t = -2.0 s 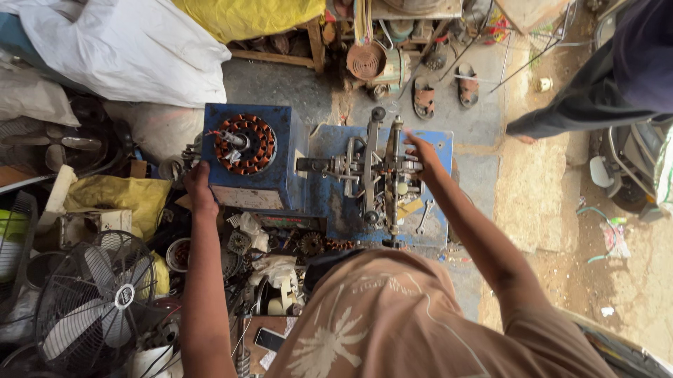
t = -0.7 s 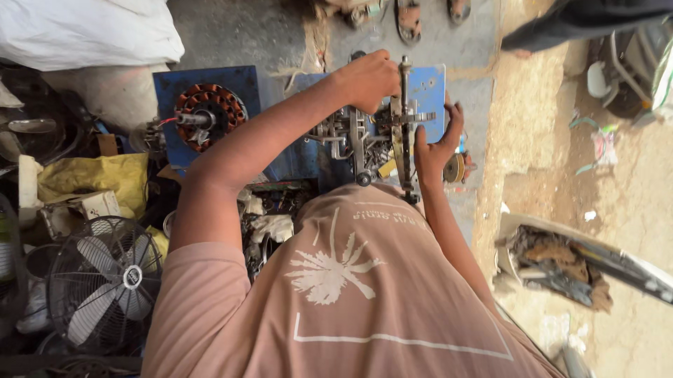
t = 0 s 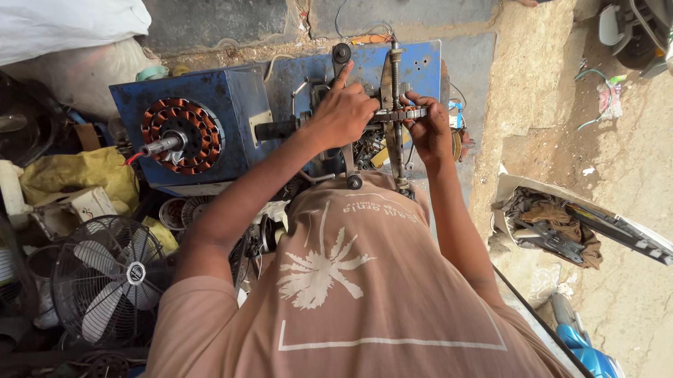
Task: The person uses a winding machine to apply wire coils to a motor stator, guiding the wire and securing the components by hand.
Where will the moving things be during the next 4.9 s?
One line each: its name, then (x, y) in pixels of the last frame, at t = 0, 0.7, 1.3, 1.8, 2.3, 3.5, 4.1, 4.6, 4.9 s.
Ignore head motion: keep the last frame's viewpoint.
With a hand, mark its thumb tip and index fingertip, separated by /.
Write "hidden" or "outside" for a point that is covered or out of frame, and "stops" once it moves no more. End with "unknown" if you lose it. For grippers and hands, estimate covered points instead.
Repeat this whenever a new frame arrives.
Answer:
steel stator core being wound: (403, 113) (410, 108) (410, 108) (410, 108) (404, 112) (384, 113) (385, 121) (389, 108) (397, 102)
left hand: (369, 111)/(364, 117) (396, 148)/(405, 141) (399, 103)/(392, 103) (389, 78)/(384, 82) (387, 68)/(378, 78) (384, 51)/(381, 46) unknown
right hand: (435, 107)/(422, 101) (428, 118)/(430, 112) (397, 140)/(403, 119) (426, 136)/(430, 121) (437, 103)/(426, 103) (391, 124)/(384, 111) (382, 132)/(378, 119) (390, 101)/(379, 102) (413, 49)/(393, 69)

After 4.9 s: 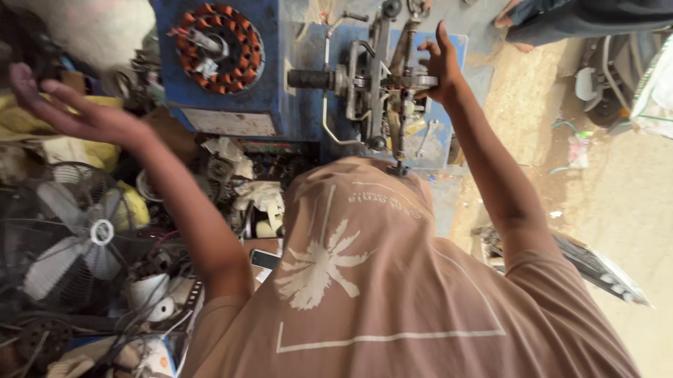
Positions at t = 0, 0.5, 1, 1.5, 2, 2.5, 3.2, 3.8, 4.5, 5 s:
steel stator core being wound: (413, 82) (410, 79) (402, 77) (401, 77) (396, 83) (395, 79) (394, 74) (402, 72) (404, 79) (403, 80)
left hand: (71, 89)/(28, 87) (139, 81)/(146, 67) (130, 91)/(133, 90) (148, 128)/(134, 134) (307, 148)/(309, 149) (297, 150)/(295, 144) (124, 102)/(134, 88) (151, 68)/(158, 60) (156, 72)/(164, 66) (155, 74)/(160, 66)
right hand: (443, 23)/(416, 47) (416, 71)/(435, 49) (390, 85)/(408, 62) (390, 84)/(410, 62) (387, 87)/(405, 63) (389, 86)/(406, 64) (389, 82)/(407, 60) (442, 28)/(425, 24) (399, 51)/(405, 43) (398, 53)/(407, 44)

